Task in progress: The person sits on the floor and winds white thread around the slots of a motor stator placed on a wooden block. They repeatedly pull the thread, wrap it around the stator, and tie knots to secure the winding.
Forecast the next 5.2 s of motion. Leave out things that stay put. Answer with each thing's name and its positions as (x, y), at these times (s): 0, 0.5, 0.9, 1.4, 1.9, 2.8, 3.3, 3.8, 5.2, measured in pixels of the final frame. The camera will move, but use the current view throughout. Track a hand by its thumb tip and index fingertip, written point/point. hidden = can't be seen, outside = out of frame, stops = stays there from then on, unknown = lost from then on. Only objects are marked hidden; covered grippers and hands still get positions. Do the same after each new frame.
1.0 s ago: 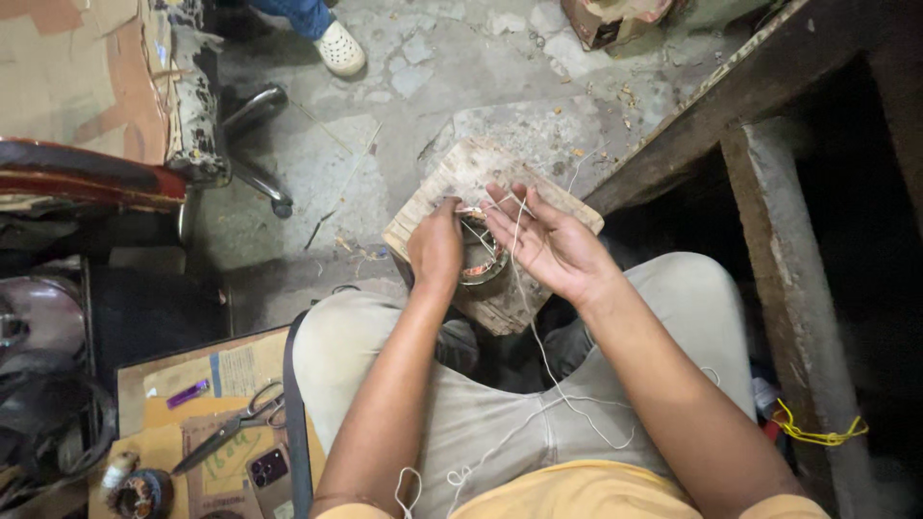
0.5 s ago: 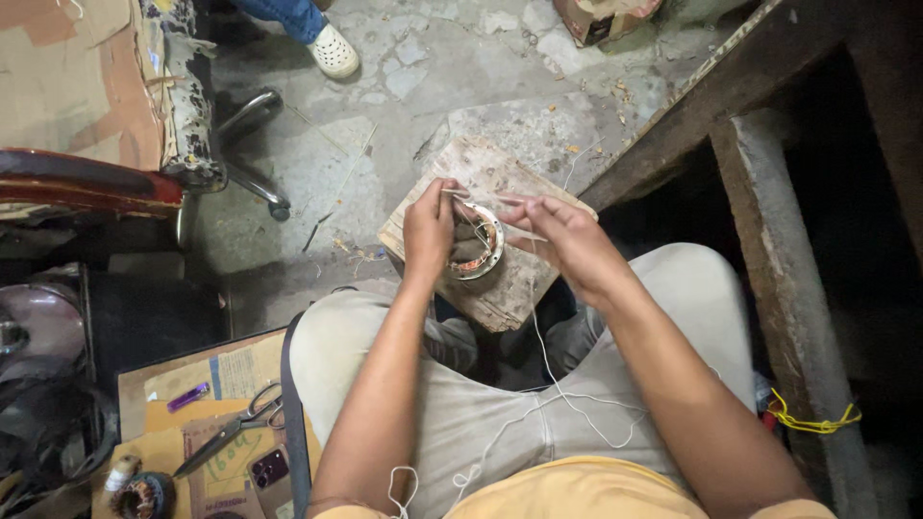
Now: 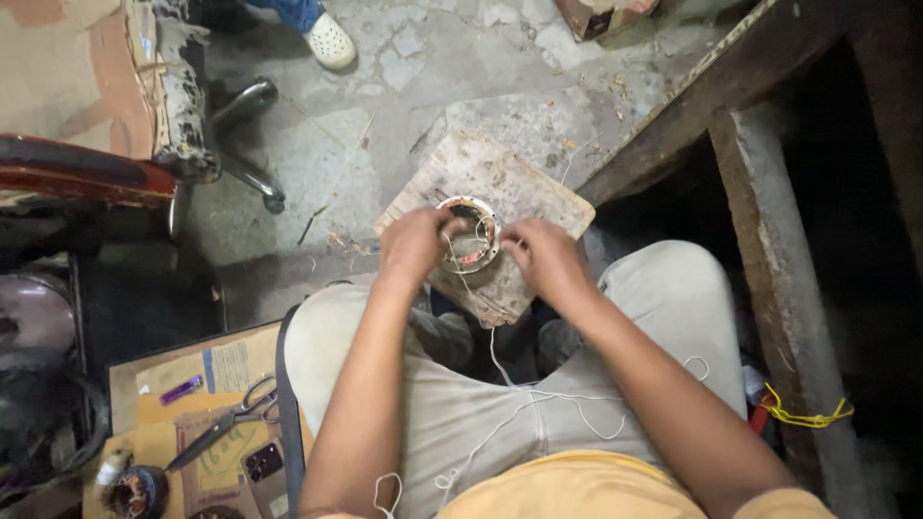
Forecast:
long white thread: (493, 343) (485, 338) (487, 338) (485, 336) (490, 338) (508, 334) (516, 325) (514, 333) (521, 343)
left hand: (462, 224)/(451, 223) (463, 239)/(454, 233) (462, 237)/(451, 226) (454, 234)/(450, 225) (438, 216)/(438, 201) (444, 211)/(449, 216) (482, 214)/(478, 211) (494, 268)/(475, 203) (487, 244)/(467, 196)
right hand: (503, 247)/(505, 236) (491, 238)/(494, 230) (486, 234)/(485, 232) (482, 247)/(487, 235) (487, 245)/(490, 238) (480, 248)/(469, 227) (490, 229)/(485, 238) (496, 223)/(494, 240) (489, 244)/(499, 248)

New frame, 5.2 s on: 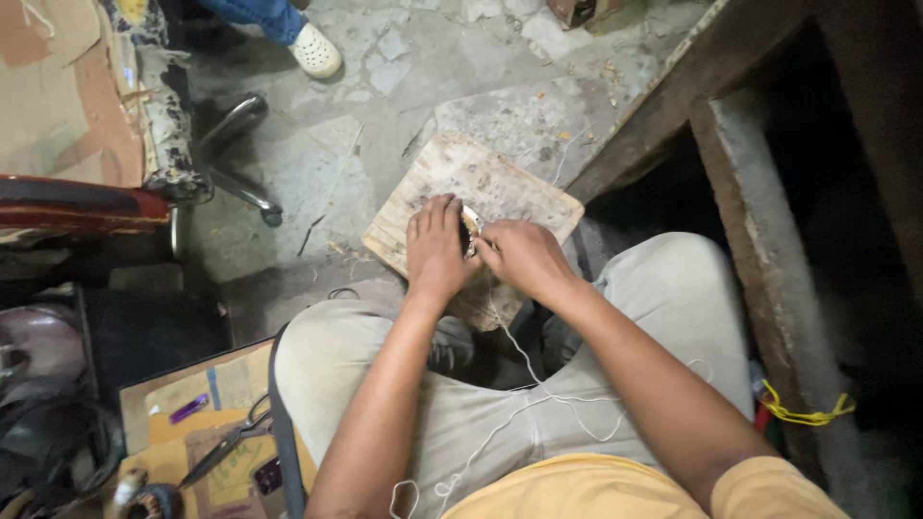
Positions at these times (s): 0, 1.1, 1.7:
right hand: (479, 244)/(490, 247) (496, 232)/(504, 248) (489, 215)/(496, 207)

